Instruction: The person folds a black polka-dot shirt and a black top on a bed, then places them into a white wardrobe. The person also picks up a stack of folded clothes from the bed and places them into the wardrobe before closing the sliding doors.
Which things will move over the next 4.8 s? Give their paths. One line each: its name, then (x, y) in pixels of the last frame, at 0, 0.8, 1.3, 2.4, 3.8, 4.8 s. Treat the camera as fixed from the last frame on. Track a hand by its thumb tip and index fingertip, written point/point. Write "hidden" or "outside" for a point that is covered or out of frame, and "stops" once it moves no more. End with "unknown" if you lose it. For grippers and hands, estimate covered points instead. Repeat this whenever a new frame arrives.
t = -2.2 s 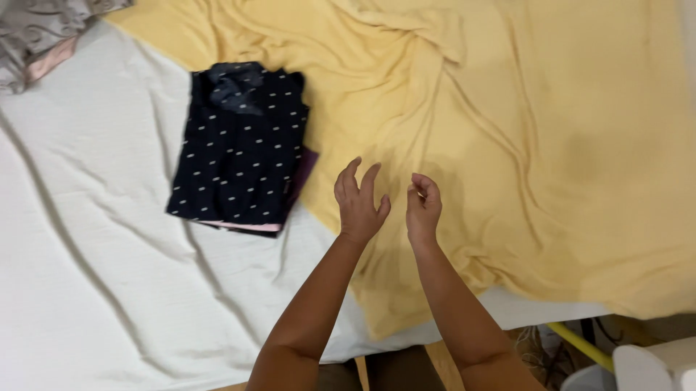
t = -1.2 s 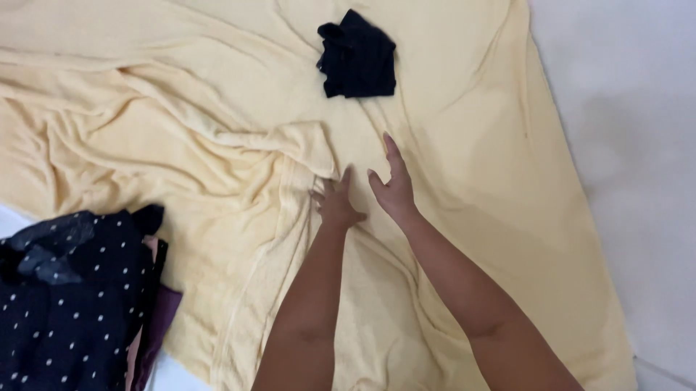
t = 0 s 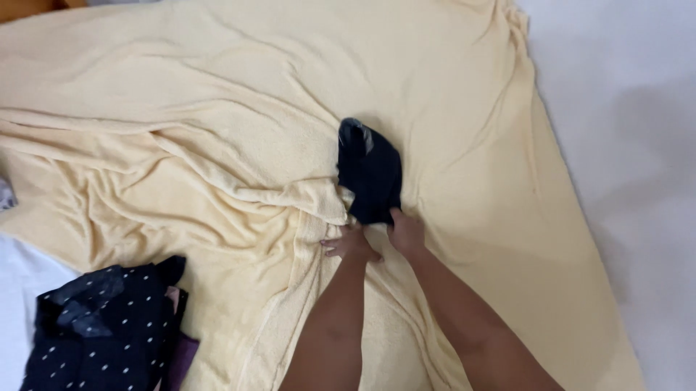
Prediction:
black top with rhinestone belt print: (370, 174) (374, 305) outside outside outside outside
left hand: (381, 262)/(357, 216) (359, 262)/(357, 244) outside/(301, 390) outside outside outside
right hand: (389, 225)/(392, 214) (381, 292)/(386, 277) outside outside outside (609, 338)/(650, 347)

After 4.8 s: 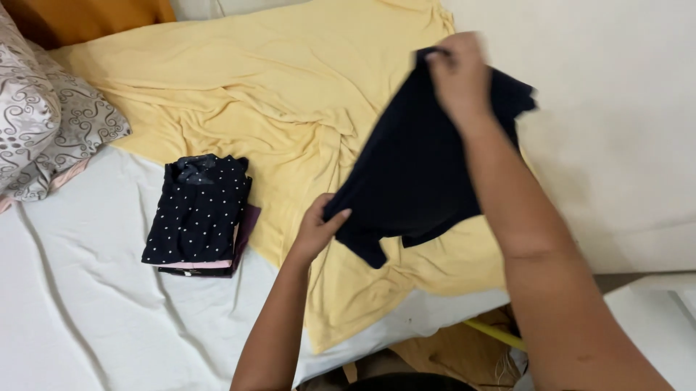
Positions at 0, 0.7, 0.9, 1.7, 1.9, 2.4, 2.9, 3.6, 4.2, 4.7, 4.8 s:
black top with rhinestone belt print: (419, 163) (362, 182) (368, 177) (369, 164) (374, 168) (364, 191) (364, 114) (376, 178) (378, 166) stops
left hand: (348, 212)/(343, 203) (307, 249)/(300, 238) (316, 246)/(303, 224) (312, 223)/(311, 209) (300, 222)/(293, 217) (302, 242)/(306, 234) (254, 149)/(255, 136) (303, 248)/(312, 240) (308, 221)/(298, 203) (293, 225)/(298, 212) (294, 225)/(299, 212)
right hand: (433, 57)/(442, 49) (396, 237)/(396, 219) (392, 238)/(388, 220) (360, 217)/(366, 200) (411, 198)/(409, 195) (438, 197)/(431, 191) (507, 106)/(510, 96) (464, 217)/(463, 213) (467, 188)/(473, 170) (467, 187)/(463, 179) (467, 187)/(465, 180)

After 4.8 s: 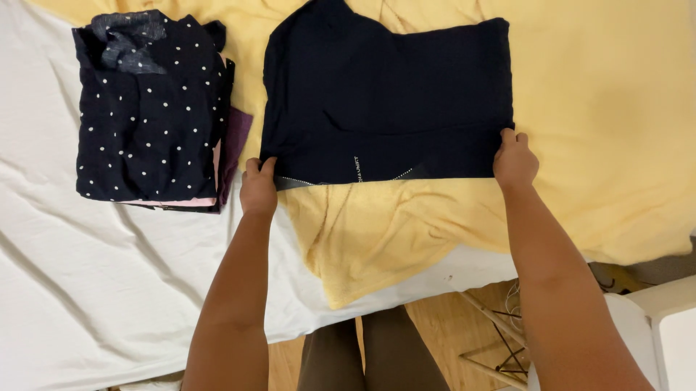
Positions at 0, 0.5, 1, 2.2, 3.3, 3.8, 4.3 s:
black top with rhinestone belt print: (386, 103) (380, 114) (378, 125) (377, 145) (377, 144) (375, 146) (375, 141)
left hand: (266, 178)/(273, 158) (307, 125)/(310, 107) (305, 71)/(282, 35) (289, 141)/(273, 134) (275, 160)/(261, 145) (383, 177)/(386, 136) (371, 156)/(374, 137)
right hand: (505, 148)/(504, 135) (423, 104)/(416, 87) (453, 75)/(456, 51) (475, 126)/(473, 118) (477, 137)/(484, 129) (476, 134)/(495, 140) (479, 115)/(480, 104)

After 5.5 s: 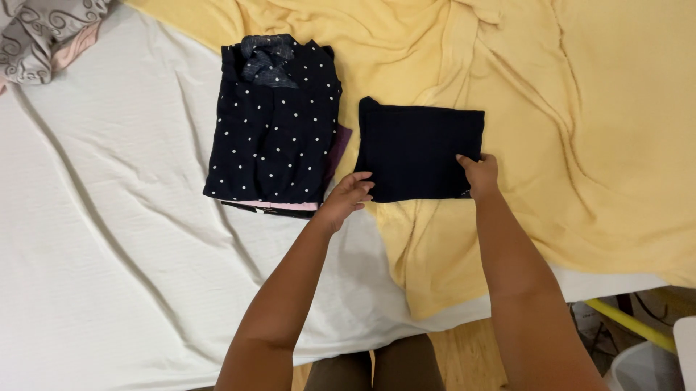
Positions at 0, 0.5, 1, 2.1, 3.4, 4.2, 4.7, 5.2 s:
black top with rhinestone belt print: (419, 152) (385, 159) (406, 181) (194, 72) (257, 132) (252, 159) (260, 226) (430, 303)
folded polka-dot shirt and pink garment bundle: (274, 123) (274, 123) (274, 123) (274, 123) (274, 123) (266, 164) (280, 224) (446, 288)
left hand: (366, 188)/(368, 175) (422, 185)/(401, 161) (414, 188)/(399, 181) (164, 162)/(167, 135) (238, 180)/(240, 184) (238, 194)/(235, 179) (212, 260)/(219, 233) (341, 351)/(363, 304)
right hand: (460, 156)/(474, 154) (400, 190)/(410, 163) (452, 234)/(433, 238) (249, 84)/(242, 56) (274, 184)/(284, 173) (286, 198)/(264, 205) (338, 210)/(329, 201) (508, 331)/(508, 309)

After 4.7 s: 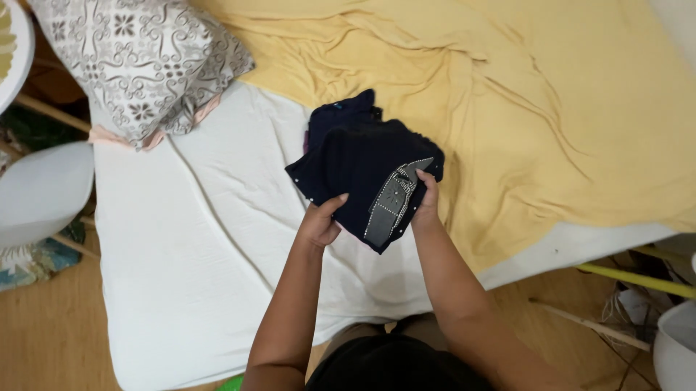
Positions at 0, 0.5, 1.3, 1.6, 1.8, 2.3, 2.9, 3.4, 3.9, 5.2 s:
black top with rhinestone belt print: (368, 182) (511, 196) outside outside outside outside outside outside outside outside
folded polka-dot shirt and pink garment bundle: (377, 187) (517, 199) outside outside outside outside outside outside outside outside
left hand: (345, 196)/(346, 183) (450, 226)/(458, 201) outside outside outside outside outside outside outside outside
right hand: (419, 171)/(410, 167) (570, 215)/(566, 199) outside outside outside outside outside outside outside outside

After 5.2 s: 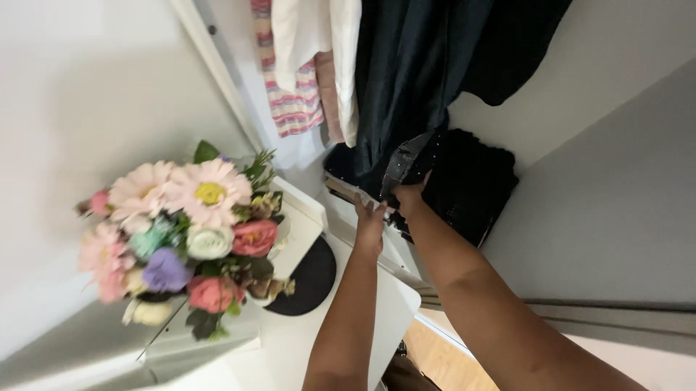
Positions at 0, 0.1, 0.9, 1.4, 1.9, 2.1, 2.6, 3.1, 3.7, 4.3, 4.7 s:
black top with rhinestone belt print: (386, 165) (392, 165) (407, 210) (407, 210) (407, 210) (407, 210) hidden hidden hidden hidden hidden
folded polka-dot shirt and pink garment bundle: (386, 176) (390, 177) (400, 241) (400, 241) (400, 241) (400, 241) hidden hidden hidden hidden hidden
left hand: (384, 205)/(357, 194) (391, 209)/(359, 196) (407, 342)/(374, 302) outside outside outside unknown
right hand: (387, 183)/(428, 168) (392, 190)/(433, 175) (408, 301)/(430, 263) outside/(449, 382) outside outside unknown

